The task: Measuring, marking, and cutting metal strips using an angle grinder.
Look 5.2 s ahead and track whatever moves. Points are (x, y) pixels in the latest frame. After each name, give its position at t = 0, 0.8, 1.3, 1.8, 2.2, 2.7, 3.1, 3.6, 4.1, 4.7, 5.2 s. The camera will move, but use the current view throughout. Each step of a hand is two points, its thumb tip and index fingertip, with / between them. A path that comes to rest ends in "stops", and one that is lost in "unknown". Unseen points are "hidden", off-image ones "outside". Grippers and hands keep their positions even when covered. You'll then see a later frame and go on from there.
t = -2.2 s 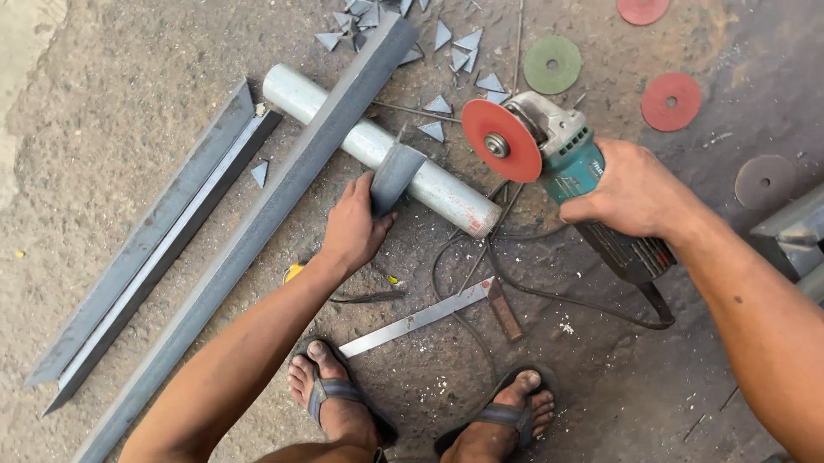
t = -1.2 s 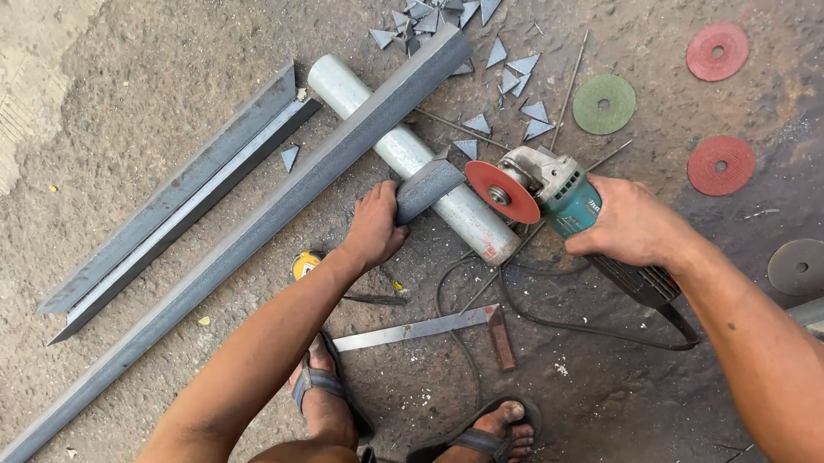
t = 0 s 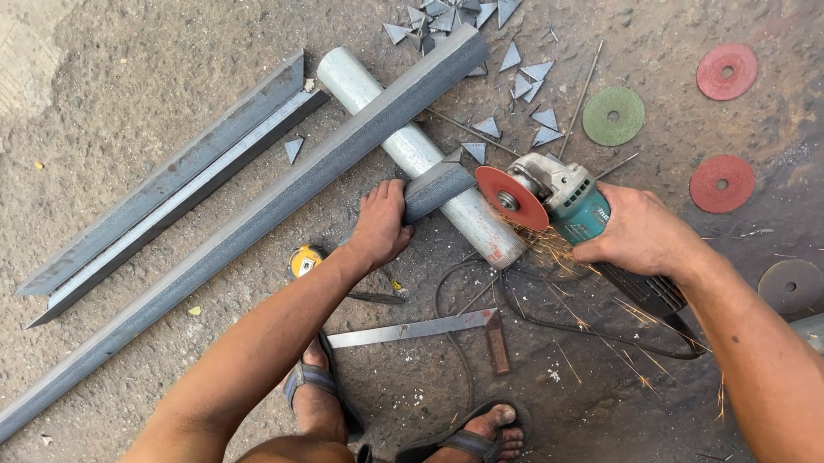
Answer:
teal angle grinder with red disc: (581, 216) (584, 204) (585, 196) (583, 192) (582, 188) (578, 187) (575, 186) stops
right hand: (580, 254)/(594, 226) (590, 244)/(600, 217) (594, 238)/(602, 209) (592, 234)/(599, 206) (592, 229)/(592, 200) (587, 229)/(589, 199) (586, 226)/(590, 199) (582, 224)/(586, 197) (580, 226)/(582, 198) stops

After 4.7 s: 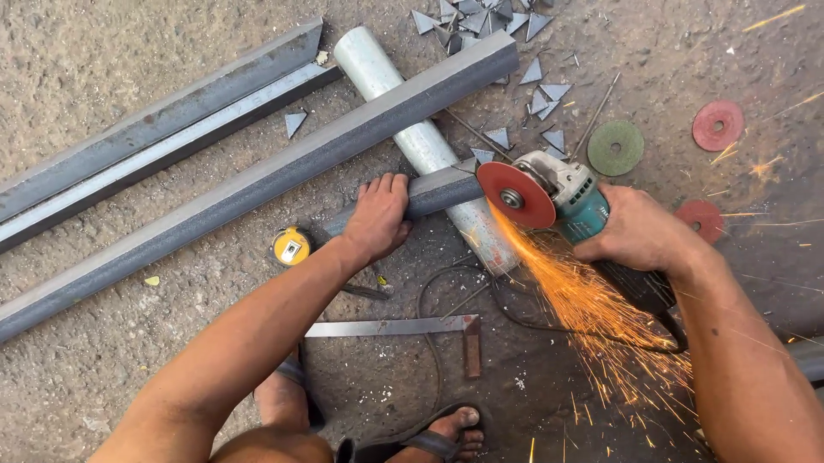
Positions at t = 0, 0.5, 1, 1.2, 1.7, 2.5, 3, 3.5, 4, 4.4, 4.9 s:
right hand: (584, 254)/(587, 227) (580, 253)/(587, 225) (580, 258)/(587, 228) (578, 258)/(587, 231) (582, 261)/(588, 230) (560, 260)/(576, 227) (564, 266)/(578, 231) (558, 268)/(575, 231) (566, 257)/(583, 222) (560, 257)/(575, 222) (556, 257)/(569, 222)

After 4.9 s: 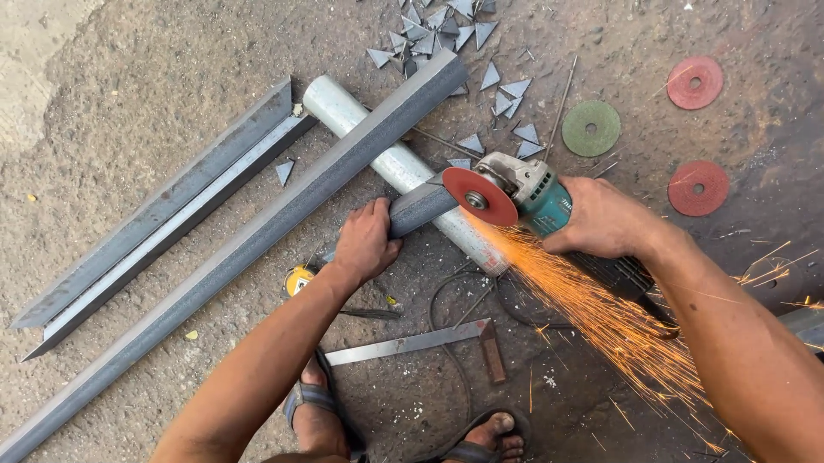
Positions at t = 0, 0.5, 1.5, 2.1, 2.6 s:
teal angle grinder with red disc: (547, 207) (548, 211) (542, 212) (557, 228) (602, 256)
left hand: (397, 245)/(388, 210) (399, 244)/(388, 211) (398, 244)/(388, 210) (401, 245)/(388, 211) (372, 237)/(365, 228)
right hand: (536, 250)/(547, 214) (542, 252)/(548, 216) (532, 257)/(545, 217) (533, 268)/(555, 225) (578, 290)/(608, 251)

